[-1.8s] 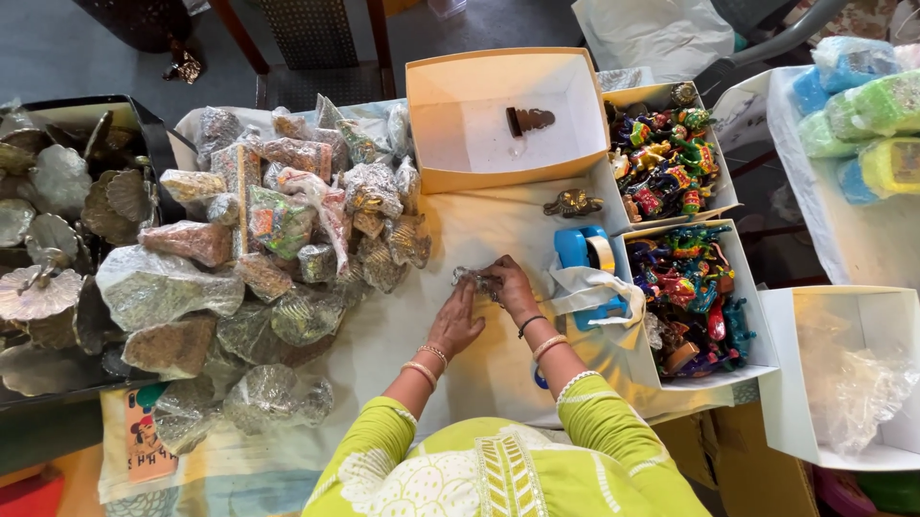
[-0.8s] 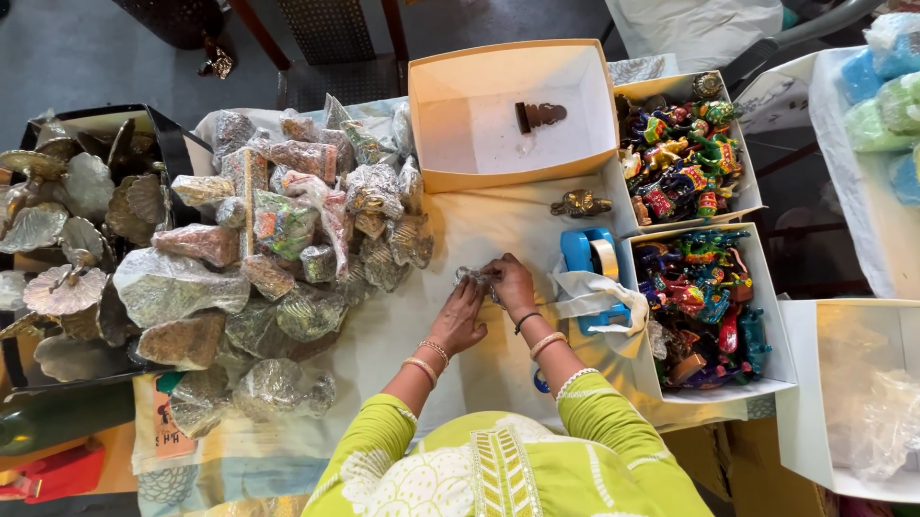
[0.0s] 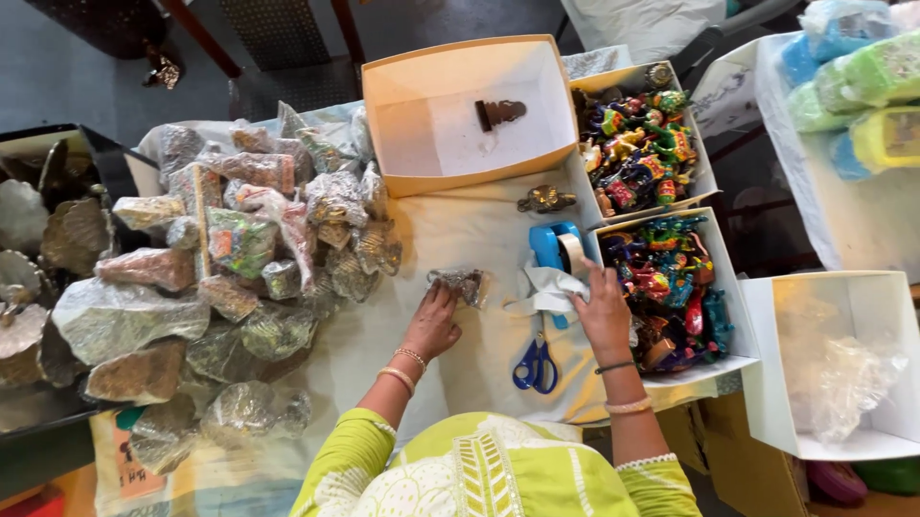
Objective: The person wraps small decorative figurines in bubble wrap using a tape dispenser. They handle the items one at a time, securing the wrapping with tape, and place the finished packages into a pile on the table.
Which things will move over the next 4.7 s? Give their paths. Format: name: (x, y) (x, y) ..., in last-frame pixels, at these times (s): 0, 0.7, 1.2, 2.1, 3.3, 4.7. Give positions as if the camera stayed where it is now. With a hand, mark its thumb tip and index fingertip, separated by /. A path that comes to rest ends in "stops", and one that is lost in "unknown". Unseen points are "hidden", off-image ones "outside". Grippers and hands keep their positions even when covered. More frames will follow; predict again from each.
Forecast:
crumpled white plastic bag: (552, 292) (517, 364) stops
left hand: (454, 326)/(457, 289) (454, 324)/(457, 286) (451, 323)/(455, 286) (455, 322)/(460, 286) (456, 324)/(457, 291) (446, 307)/(448, 279)
right hand: (574, 290)/(588, 261) (589, 294)/(596, 292) (598, 293)/(599, 299) (578, 342)/(579, 341) (454, 278)/(454, 273) (477, 280)/(482, 265)

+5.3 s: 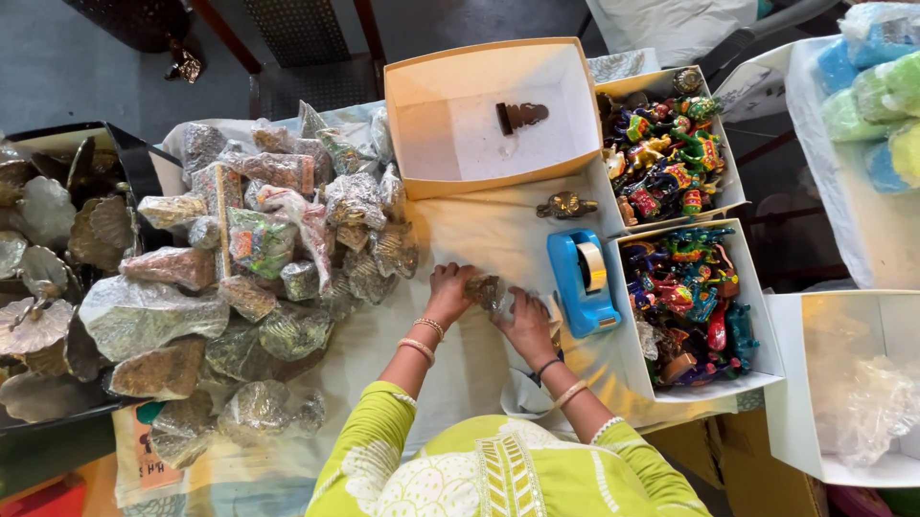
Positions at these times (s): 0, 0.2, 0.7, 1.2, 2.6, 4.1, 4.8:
left hand: (476, 297)/(472, 266) (473, 298)/(467, 284) (473, 294)/(470, 277) (471, 283)/(468, 279) (472, 289)/(470, 282) (479, 293)/(461, 283) (472, 291)/(464, 288)
right hand: (497, 319)/(510, 291) (497, 307)/(507, 283) (490, 297)/(484, 283) stops

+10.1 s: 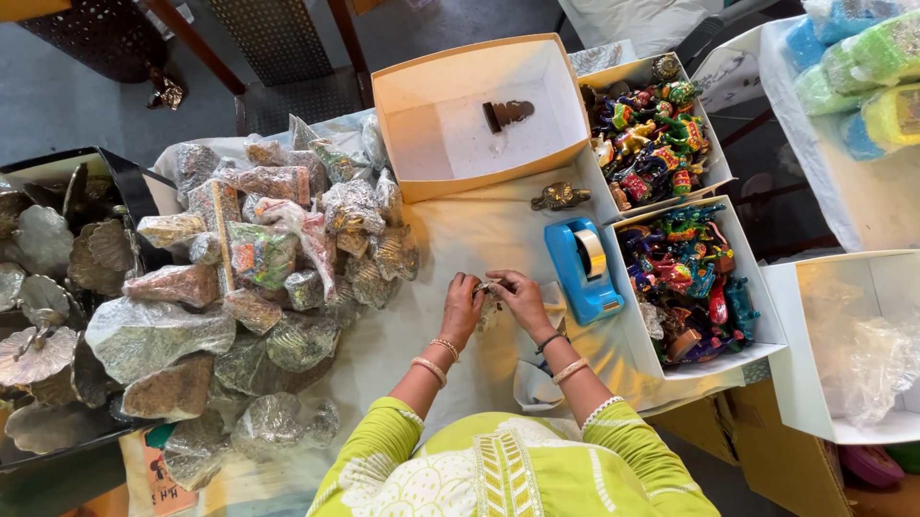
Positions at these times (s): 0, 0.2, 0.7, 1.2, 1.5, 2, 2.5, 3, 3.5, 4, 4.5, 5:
right hand: (492, 283)/(488, 275) (491, 285)/(488, 278) (494, 284)/(490, 278) (493, 284)/(488, 275) (518, 281)/(517, 263) (600, 287)/(607, 283) (611, 288)/(609, 282) (611, 305)/(622, 299) (604, 311)/(617, 309) (575, 345)/(578, 344) (506, 285)/(509, 281) (496, 283)/(499, 278)

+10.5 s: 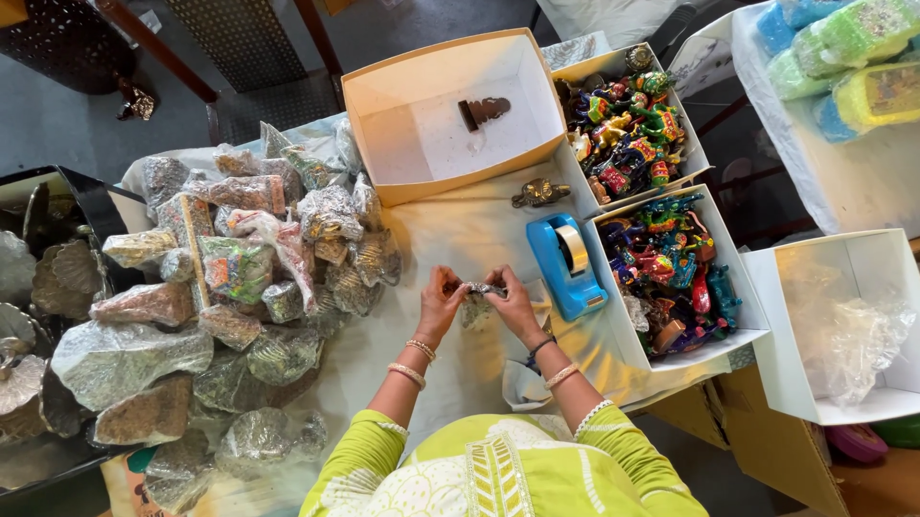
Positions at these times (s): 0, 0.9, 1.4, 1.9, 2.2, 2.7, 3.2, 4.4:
left hand: (467, 284)/(453, 279) (468, 294)/(468, 287) (470, 290)/(473, 288) (479, 298)/(481, 289) (478, 297)/(474, 295) (476, 293)/(473, 292) (471, 289)/(469, 287) (464, 283)/(467, 282)
right hand: (487, 292)/(491, 282) (481, 297)/(483, 291) (487, 296)/(490, 288) (490, 299)/(492, 291) (487, 299)/(488, 290) (487, 300)/(488, 290) (503, 280)/(492, 273) (538, 282)/(536, 264)

